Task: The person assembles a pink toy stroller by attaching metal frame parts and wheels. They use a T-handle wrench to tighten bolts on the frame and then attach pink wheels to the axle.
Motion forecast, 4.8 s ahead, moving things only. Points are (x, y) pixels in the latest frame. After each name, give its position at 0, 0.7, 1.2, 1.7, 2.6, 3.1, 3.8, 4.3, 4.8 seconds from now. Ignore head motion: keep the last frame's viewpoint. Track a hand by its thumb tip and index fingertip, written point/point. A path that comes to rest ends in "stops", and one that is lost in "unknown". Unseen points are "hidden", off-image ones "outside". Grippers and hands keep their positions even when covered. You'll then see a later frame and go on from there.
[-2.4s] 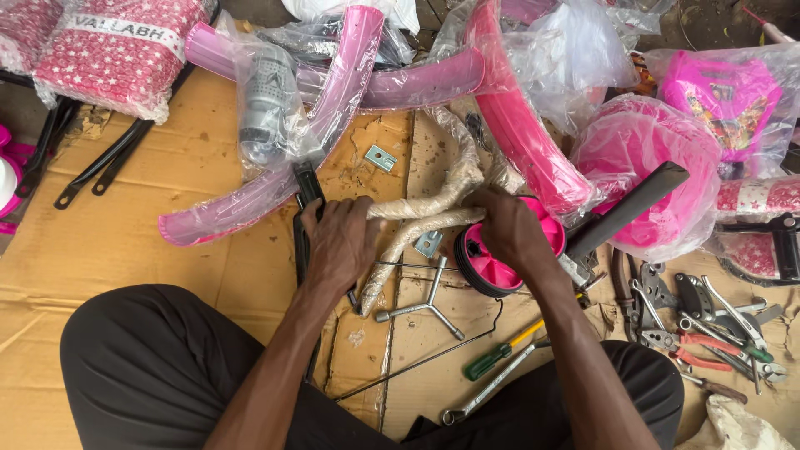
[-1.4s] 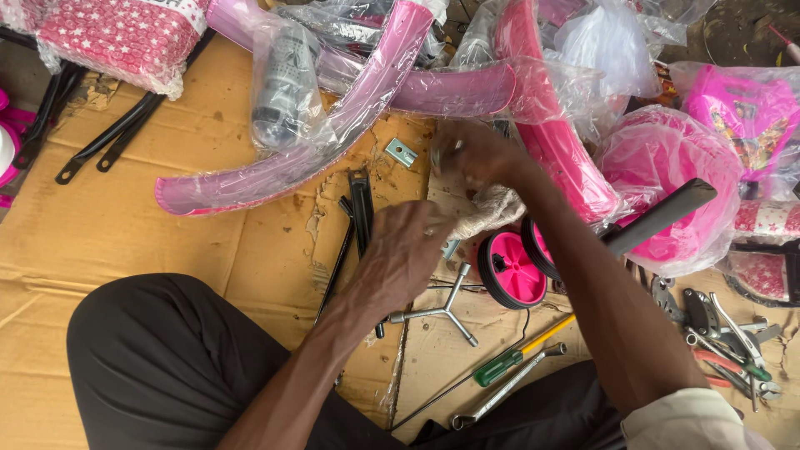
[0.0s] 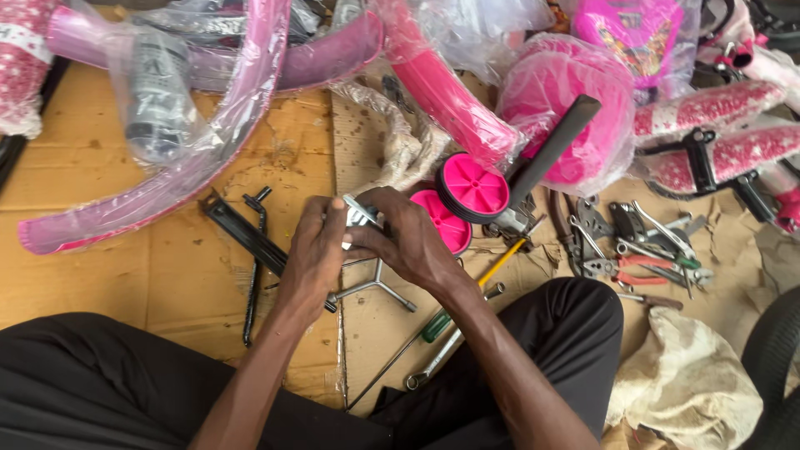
small silver metal plate: (362, 210) (654, 308) (633, 351) stops
small silver metal plate: (351, 225) (653, 312) (630, 352) (630, 352) hidden hidden hidden hidden hidden
small clear hardware packet: hidden hidden hidden (591, 246) (529, 202) (350, 201) (326, 179) (305, 177) (225, 164)
left hand: (337, 196)/(355, 209) (345, 194)/(373, 218) (349, 193)/(373, 219) (342, 189)/(369, 220) (299, 172)/(334, 190) (339, 194)/(338, 180) (315, 186)/(316, 190) (299, 185)/(297, 193) (239, 167)/(246, 177)
right hand: (351, 234)/(362, 210) (644, 314)/(647, 303) (664, 336)/(662, 342) (589, 269)/(592, 234) (522, 223)/(523, 179) (333, 224)/(333, 175) (316, 191)/(315, 185) (310, 187)/(307, 184) (311, 189)/(315, 177)

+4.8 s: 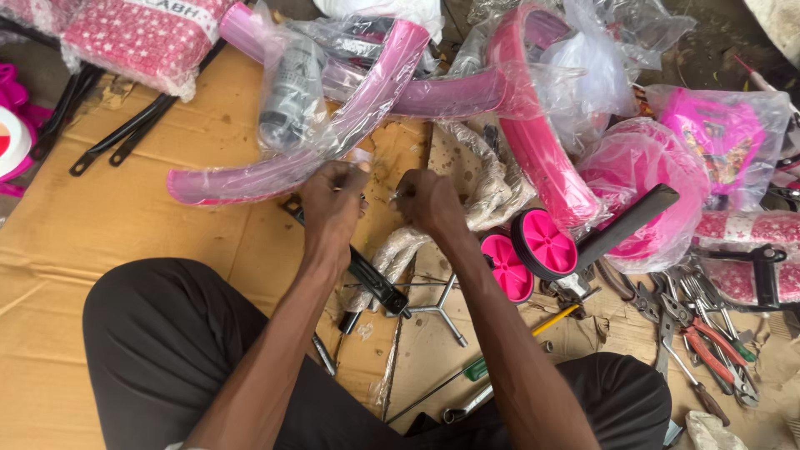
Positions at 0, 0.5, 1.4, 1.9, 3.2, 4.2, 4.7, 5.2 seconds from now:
black training wheel bracket with axle: (358, 265) (358, 265) (358, 265) (354, 266) (351, 262) (309, 211) (312, 204) (284, 144)
pink training wheel with black tyre: (546, 243) (546, 243) (546, 243) (536, 241) (449, 231) (433, 244) (415, 256) (380, 230)
left hand: (369, 166)/(370, 176) (366, 167)/(364, 181) (364, 177)/(365, 172) (348, 173)/(341, 170) (356, 185)/(339, 178) (231, 153)/(254, 156) (255, 146)/(278, 146) (291, 127)/(318, 153)
right hand: (402, 199)/(408, 189) (413, 191)/(411, 185) (615, 157)/(598, 149) (526, 269)/(536, 250) (512, 253)/(497, 240) (440, 301)/(438, 269) (394, 347)/(469, 215) (376, 303)/(417, 174)

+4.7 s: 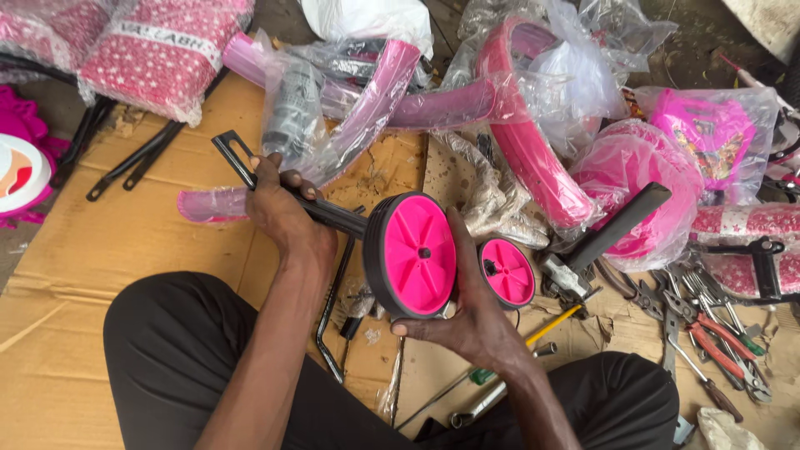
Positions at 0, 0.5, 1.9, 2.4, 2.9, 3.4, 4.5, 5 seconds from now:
black training wheel bracket with axle: (312, 207) (285, 153) (230, 147) (236, 152) (234, 151) (239, 152) (254, 148) (269, 149)
pink training wheel with black tyre: (412, 255) (376, 231) (340, 192) (346, 200) (345, 195) (346, 194) (351, 201) (361, 211)
small metal washer: hidden hidden (379, 179) (352, 197) (356, 192) (356, 193) (361, 200) hidden
metal split pin: hidden hidden hidden hidden hidden hidden (403, 184) (368, 203)
left hand: (258, 158)/(279, 157) (290, 138)/(316, 161) (236, 132)/(271, 147) (247, 136)/(281, 151) (244, 133)/(278, 143) (249, 134)/(276, 138) (264, 133)/(294, 138) (286, 134)/(301, 140)
right hand: (395, 334)/(458, 209) (376, 295)/(408, 173) (391, 186)/(390, 172) (360, 205)/(359, 194) (387, 219)/(386, 213) (396, 220)/(392, 217) (407, 199)/(400, 183) (373, 202)/(372, 193)

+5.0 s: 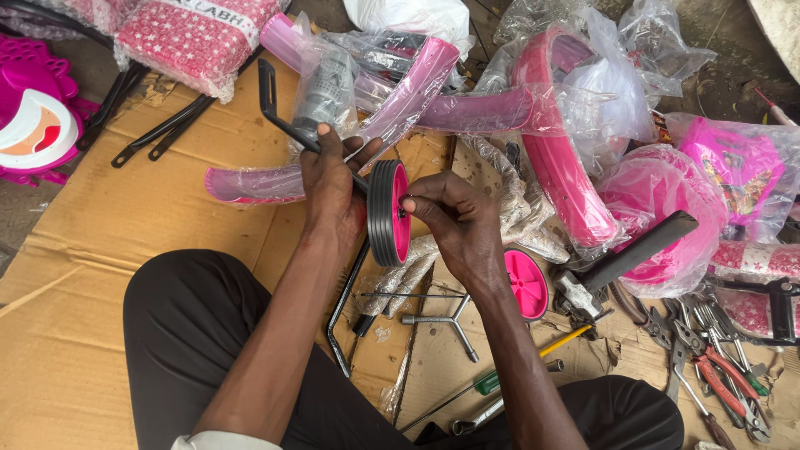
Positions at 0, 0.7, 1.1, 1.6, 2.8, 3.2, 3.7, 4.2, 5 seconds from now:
black training wheel bracket with axle: (304, 140) (306, 142) (320, 127) (348, 120) (360, 113) (348, 111) (331, 97) (336, 84) (355, 85)
pink training wheel with black tyre: (390, 211) (388, 211) (387, 205) (395, 188) (411, 186) (403, 167) (396, 173) (402, 174) (405, 179)
small metal washer: hidden hidden (398, 206) (404, 189) (417, 189) (409, 170) (402, 176) (408, 179) (410, 187)
metal split pin: (405, 205) (402, 210) (400, 208) (408, 192) (422, 193) hidden hidden hidden hidden
red-handled pliers: (715, 371) (715, 371) (715, 371) (715, 371) (715, 371) (715, 371) (717, 351) (617, 300) (465, 241)
left hand: (322, 126)/(334, 134) (324, 129)/(339, 136) (350, 119)/(376, 131) (379, 129)/(394, 154) (414, 190)/(399, 137) (407, 176)/(388, 133) (397, 179)/(372, 125) (401, 183)/(368, 109) (398, 187)/(364, 97)
right hand: (406, 204)/(407, 194) (410, 218)/(398, 204) (405, 214)/(404, 197) (412, 197)/(417, 185) (424, 205)/(432, 181) (709, 285)/(723, 284) (707, 362)/(720, 367) (583, 314)/(573, 284) (466, 277)/(461, 266)

